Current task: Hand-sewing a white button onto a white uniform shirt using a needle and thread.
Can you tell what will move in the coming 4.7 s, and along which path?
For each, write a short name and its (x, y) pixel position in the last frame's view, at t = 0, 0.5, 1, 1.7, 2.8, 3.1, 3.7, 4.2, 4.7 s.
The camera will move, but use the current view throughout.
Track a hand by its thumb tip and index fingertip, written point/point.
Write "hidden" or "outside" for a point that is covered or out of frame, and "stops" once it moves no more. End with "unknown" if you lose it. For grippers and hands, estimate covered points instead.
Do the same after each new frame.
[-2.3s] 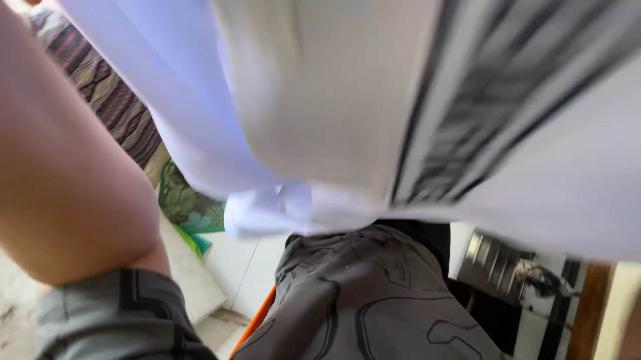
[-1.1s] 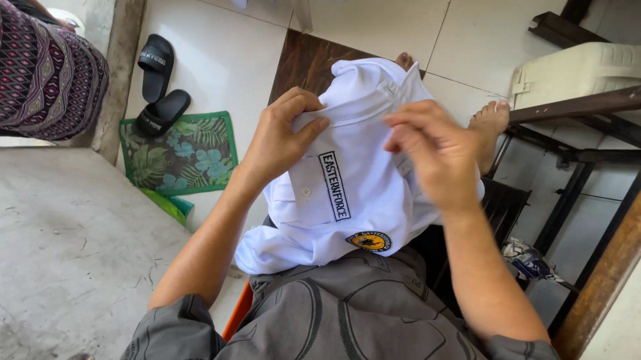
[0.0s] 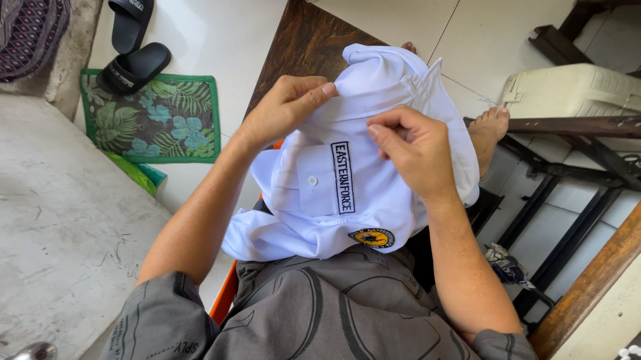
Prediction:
white uniform shirt: (356, 165) (358, 164) (371, 165) (360, 167) (366, 168) (373, 170) (388, 169) (380, 169) (385, 155)
sewing needle with white thread: hidden hidden hidden (361, 118) (357, 110) (368, 123) (590, 64) (529, 58) (465, 173)
left hand: (330, 91)/(334, 113) (305, 124)/(308, 118) (317, 122)/(320, 112) (345, 113)/(345, 109) (356, 120)/(353, 114) (358, 121)/(361, 126) (374, 137)/(374, 136) (373, 142)/(378, 138) (375, 243)/(388, 237)
right hand: (376, 128)/(372, 123) (461, 95)/(463, 92) (498, 103)/(497, 113) (365, 128)/(363, 126) (368, 131)/(365, 120) (377, 107)/(379, 114) outside (555, 25)/(576, 4) (395, 222)/(389, 214)

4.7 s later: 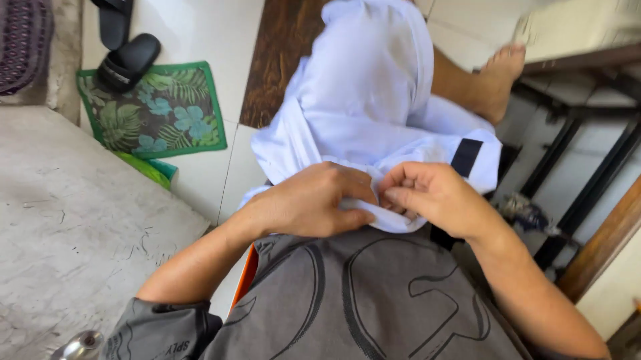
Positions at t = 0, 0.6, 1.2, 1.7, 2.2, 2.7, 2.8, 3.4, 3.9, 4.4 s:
white uniform shirt: (366, 125) (398, 188) (386, 190) (389, 188) (396, 175) (387, 151) (387, 148) (417, 165) (365, 169) (356, 171)
sewing needle with white thread: (450, 129) (401, 261) hidden hidden hidden hidden hidden hidden hidden hidden
left hand: (365, 214)/(378, 207) (382, 273)/(390, 273) (377, 273)/(387, 272) (381, 275)/(389, 271) (374, 257)/(379, 250) (350, 142)/(354, 142) (342, 135)/(347, 134) (389, 136)/(394, 124) (351, 122)/(348, 119) (333, 121)/(333, 118)
right hand: (388, 192)/(382, 186) (412, 265)/(402, 262) (405, 275)/(400, 275) (403, 277)/(399, 276) (400, 261)/(396, 238) outside outside outside (409, 125)/(410, 112) (345, 123)/(345, 107)

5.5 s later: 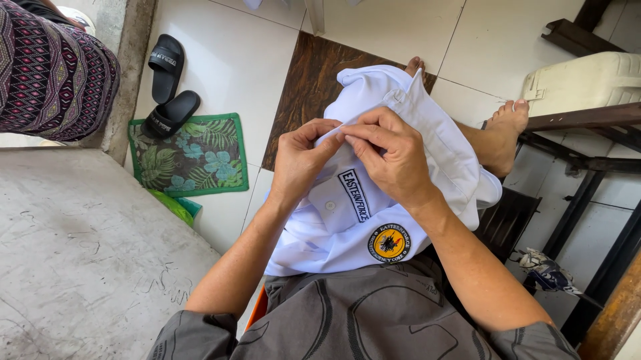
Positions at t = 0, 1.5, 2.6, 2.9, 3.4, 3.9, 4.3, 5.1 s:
white uniform shirt: (366, 190) (365, 184) (362, 182) (360, 182) (359, 183) (358, 181) (362, 181) (365, 176)
sewing needle with white thread: hidden (345, 146) (350, 144) (349, 144) (347, 142) (339, 135) (337, 133) hidden
small white button: (344, 131) (341, 131) (346, 136) (345, 136) hidden hidden hidden (345, 151)
left hand: (346, 137)/(344, 140) (335, 133)/(334, 136) (336, 137)/(335, 136) (335, 138)/(335, 136) (340, 140)/(339, 139) (339, 152)/(347, 150) (335, 155)/(345, 155) (336, 158)/(338, 156)
right hand: (349, 131)/(341, 128) (353, 152)/(348, 148) (360, 148)/(353, 145) (360, 148)/(353, 145) (356, 145)/(350, 144) (356, 150)/(361, 141) (341, 135)/(342, 139) (383, 43)/(372, 41)

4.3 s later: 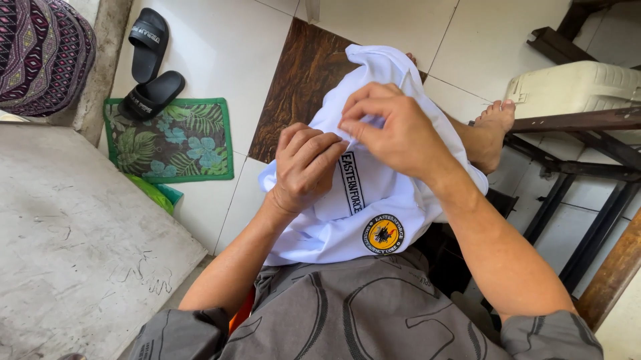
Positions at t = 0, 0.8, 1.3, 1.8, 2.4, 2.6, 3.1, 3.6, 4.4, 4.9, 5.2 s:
white uniform shirt: (366, 170) (366, 166) (368, 159) (393, 223) (395, 251) (397, 250) (398, 248) (381, 225) (376, 216) (362, 188) (357, 185)
sewing needle with white thread: (342, 120) hidden hidden hidden (377, 328) (377, 325) (377, 318) hidden hidden hidden hidden
small white button: hidden (347, 140) (379, 230) (382, 293) (376, 309) (373, 314) (367, 329) (374, 309) (372, 263) (363, 222) (358, 217)
left hand: (339, 142)/(350, 143) (338, 147)/(339, 145) (365, 225)/(368, 221) (374, 287)/(379, 283) (353, 330)/(360, 326) (355, 327)/(361, 323) (365, 314)/(370, 314) (374, 301)/(379, 296) (362, 264)/(365, 255) (352, 226)/(354, 217) (352, 232)/(356, 224)
right hand: (346, 122)/(346, 127) (392, 31)/(382, 28) (401, 206)/(384, 211) (405, 268)/(397, 261) (401, 338)/(390, 332) (400, 336)/(389, 330) (400, 327)/(383, 325) (384, 301)/(384, 303) (412, 292)/(405, 244) (377, 224)/(374, 217) (356, 238)/(354, 242)

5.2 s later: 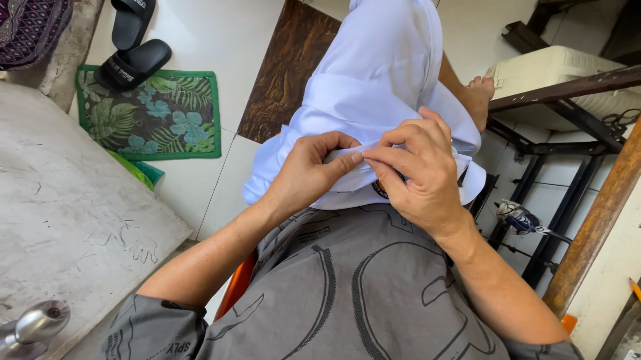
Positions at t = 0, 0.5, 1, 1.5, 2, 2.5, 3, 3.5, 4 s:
white uniform shirt: (366, 110) (368, 123) (372, 121) (376, 116) (375, 112) (382, 112) (384, 110) (408, 97) (373, 98)
small white button: (362, 149) (355, 142) (344, 134) (342, 133) (341, 131) (341, 128) (343, 131) hidden hidden
left hand: (359, 158)/(361, 154) (345, 143)/(349, 141) (339, 138)/(341, 139) (337, 137)/(335, 137) (337, 139)/(332, 133) (337, 133)/(332, 125) (338, 134)/(336, 128) (343, 133)/(361, 135) (344, 157)/(359, 155)
right hand: (366, 152)/(365, 155) (567, 290)/(559, 282) (412, 135)/(410, 131) (357, 150)/(355, 146) (355, 147)/(353, 147) (353, 150)/(350, 149) (352, 150)/(349, 148) (369, 145)/(367, 144) (390, 175)/(387, 162)

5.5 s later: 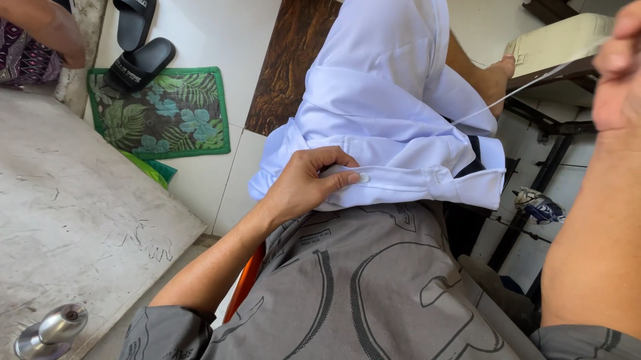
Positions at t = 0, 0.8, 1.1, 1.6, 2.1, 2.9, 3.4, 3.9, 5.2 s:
white uniform shirt: (381, 120) (391, 135) (393, 139) (395, 139) (393, 137) (388, 134) (390, 130) (395, 133) (398, 135)
small white button: (364, 177) hidden hidden hidden hidden hidden (366, 205) (366, 204) (359, 213)
left hand: (356, 180)/(357, 174) (351, 212)/(351, 212) (351, 217)/(354, 218) (351, 218)/(355, 216) (359, 207)/(365, 201) (368, 205)/(371, 199) (367, 210)/(370, 200) (366, 208)/(370, 195) (356, 212)/(367, 186)

